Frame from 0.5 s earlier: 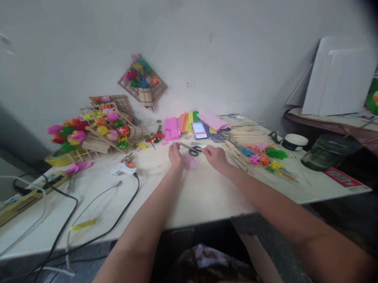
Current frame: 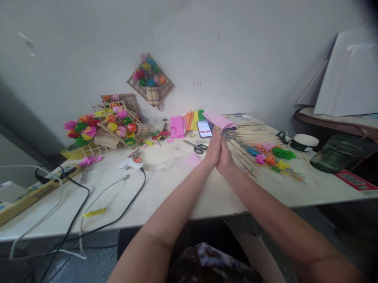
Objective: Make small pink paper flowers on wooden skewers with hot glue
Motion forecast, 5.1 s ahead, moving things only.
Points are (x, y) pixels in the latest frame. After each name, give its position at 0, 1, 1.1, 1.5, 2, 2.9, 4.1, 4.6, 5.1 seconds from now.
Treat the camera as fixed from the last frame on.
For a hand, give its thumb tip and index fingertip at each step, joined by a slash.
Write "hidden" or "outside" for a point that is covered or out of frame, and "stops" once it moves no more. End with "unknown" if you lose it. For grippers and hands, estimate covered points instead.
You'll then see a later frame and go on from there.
left hand: (218, 136)/(218, 131) (191, 148)/(191, 148) (190, 148)/(191, 147) (186, 147)/(188, 145) (188, 148)/(189, 147) (186, 145)/(187, 148) (194, 160)/(191, 151) (192, 152)/(190, 152) (193, 151)/(190, 152)
right hand: (201, 143)/(196, 136) (196, 163)/(192, 153) (195, 161)/(191, 154) (196, 149)/(194, 146) (199, 150)/(201, 148) (196, 145)/(195, 143) (194, 154)/(194, 152) (193, 152)/(193, 151) (193, 149)/(196, 153)

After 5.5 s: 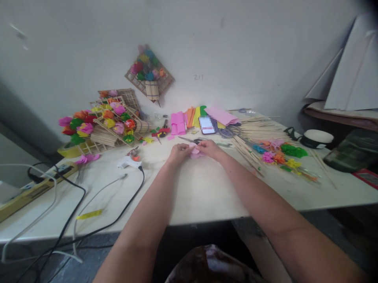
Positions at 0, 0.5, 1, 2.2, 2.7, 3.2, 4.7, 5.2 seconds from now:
small pink paper petal: (193, 146) (189, 144) (188, 145) (194, 144) (185, 141) (182, 141) (190, 142) (195, 145)
thin wooden skewer: hidden hidden hidden hidden hidden (212, 141) (194, 148) (196, 155)
left hand: (195, 147)/(192, 152) (187, 142)/(186, 146) (187, 142)/(188, 144) (195, 143)/(195, 145) (186, 139)/(185, 142) (184, 139)/(181, 142) (191, 141)/(190, 142) (195, 147)/(194, 148)
right hand: (194, 147)/(197, 150) (195, 148)/(196, 150) (194, 157)/(192, 149) (194, 146)/(194, 147) (216, 141)/(215, 142) (214, 142)/(214, 143) (191, 146)/(193, 148) (199, 140)/(198, 140)

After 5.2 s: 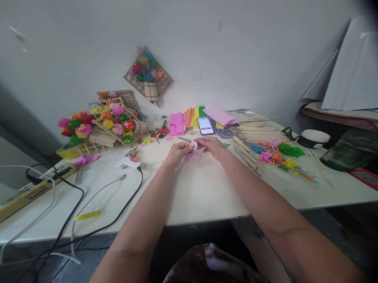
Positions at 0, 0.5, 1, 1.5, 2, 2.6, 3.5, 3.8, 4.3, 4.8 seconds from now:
small pink paper petal: (193, 145) (198, 151) (198, 148) (188, 142) (182, 140) (184, 142) (184, 142) (192, 143) (196, 145) (196, 145)
left hand: (193, 147)/(192, 148) (198, 152)/(198, 153) (199, 150)/(199, 152) (189, 143)/(189, 144) (185, 141)/(183, 143) (185, 142)/(182, 144) (186, 142)/(183, 144) (194, 146)/(195, 146) (200, 148)/(197, 150) (200, 148)/(198, 151)
right hand: (198, 141)/(196, 141) (197, 143)/(196, 142) (195, 140)/(198, 141) (193, 148)/(194, 151) (191, 152)/(194, 152) (190, 158)/(194, 157) (190, 155)/(194, 157) (195, 139)/(195, 145) (194, 141)/(196, 143) (196, 137)/(198, 144)

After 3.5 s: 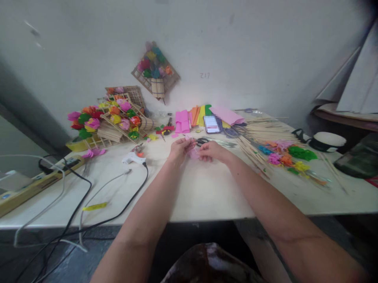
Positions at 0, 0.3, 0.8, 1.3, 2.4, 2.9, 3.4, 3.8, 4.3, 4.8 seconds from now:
white hot glue gun: (133, 157) (133, 157) (133, 157) (133, 157) (133, 157) (156, 140) (178, 124) (213, 123) (216, 128) (213, 127)
small pink paper petal: (190, 139) (198, 140) (202, 143) (202, 143) (164, 121) (135, 123) (156, 122) (189, 136) (196, 140) (194, 136)
thin wooden skewer: hidden (201, 158) (204, 159) (203, 154) (171, 145) (144, 151) (172, 158) (187, 161) (200, 164) (197, 162)
left hand: (192, 139)/(189, 142) (200, 144)/(201, 144) (205, 147)/(203, 149) (206, 147)/(203, 150) (167, 122)/(167, 130) (141, 125)/(139, 131) (161, 126)/(161, 130) (194, 140)/(191, 141) (200, 145)/(197, 146) (197, 139)/(194, 141)
right hand: (195, 153)/(200, 156) (201, 137)/(201, 143) (200, 139)/(202, 141) (202, 135)/(204, 142) unknown

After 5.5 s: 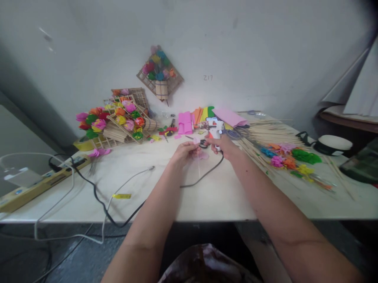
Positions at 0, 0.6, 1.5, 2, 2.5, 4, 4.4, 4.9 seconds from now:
small pink paper petal: (197, 140) (200, 142) (197, 139) (189, 138) (188, 138) (188, 138) (188, 138) (184, 136)
thin wooden skewer: (198, 164) (201, 163) (198, 161) (199, 144) (197, 140) (198, 140) (197, 139) (194, 139)
left hand: (200, 145)/(197, 146) (204, 146)/(202, 150) (200, 144)/(198, 146) (192, 140)/(190, 142) (190, 141)/(189, 141) (190, 142)/(191, 140) (190, 140)/(189, 141) (187, 139)/(186, 139)
right hand: (205, 139)/(207, 138) (202, 141)/(204, 134) (203, 136)/(205, 135) (209, 133)/(206, 142) (206, 135)/(208, 147) stops

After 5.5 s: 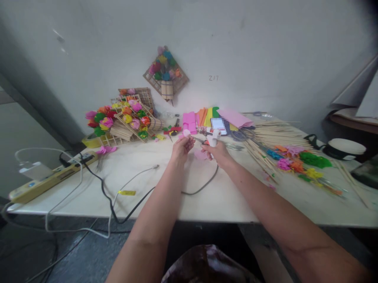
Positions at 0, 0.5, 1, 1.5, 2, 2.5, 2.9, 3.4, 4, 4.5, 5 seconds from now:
white hot glue gun: (214, 138) (213, 137) (212, 136) (192, 146) (191, 153) (195, 157) stops
small pink paper petal: (187, 133) (186, 134) (182, 132) (174, 123) (188, 127) (191, 131) (192, 133) (195, 134) (195, 134) (195, 133) (200, 134)
thin wooden skewer: (197, 140) (197, 139) (194, 138) (183, 137) (196, 137) hidden hidden hidden hidden hidden hidden
left hand: (190, 136)/(190, 136) (189, 138)/(189, 138) (184, 136)/(184, 136) (178, 126)/(177, 126) (192, 130)/(190, 131) (195, 134)/(192, 136) (196, 136)/(194, 137) (200, 139)/(197, 140) (199, 137)/(196, 140) (199, 137)/(196, 139) (203, 139)/(200, 140)
right hand: (201, 145)/(205, 144) (205, 140)/(203, 147) (206, 143)/(206, 143) (195, 153)/(195, 144) (191, 154)/(191, 153) (216, 146)/(213, 145) (231, 143)/(230, 144) (227, 143)/(229, 145) (229, 142)/(229, 144) (232, 141)/(231, 142) (206, 147)/(207, 148)

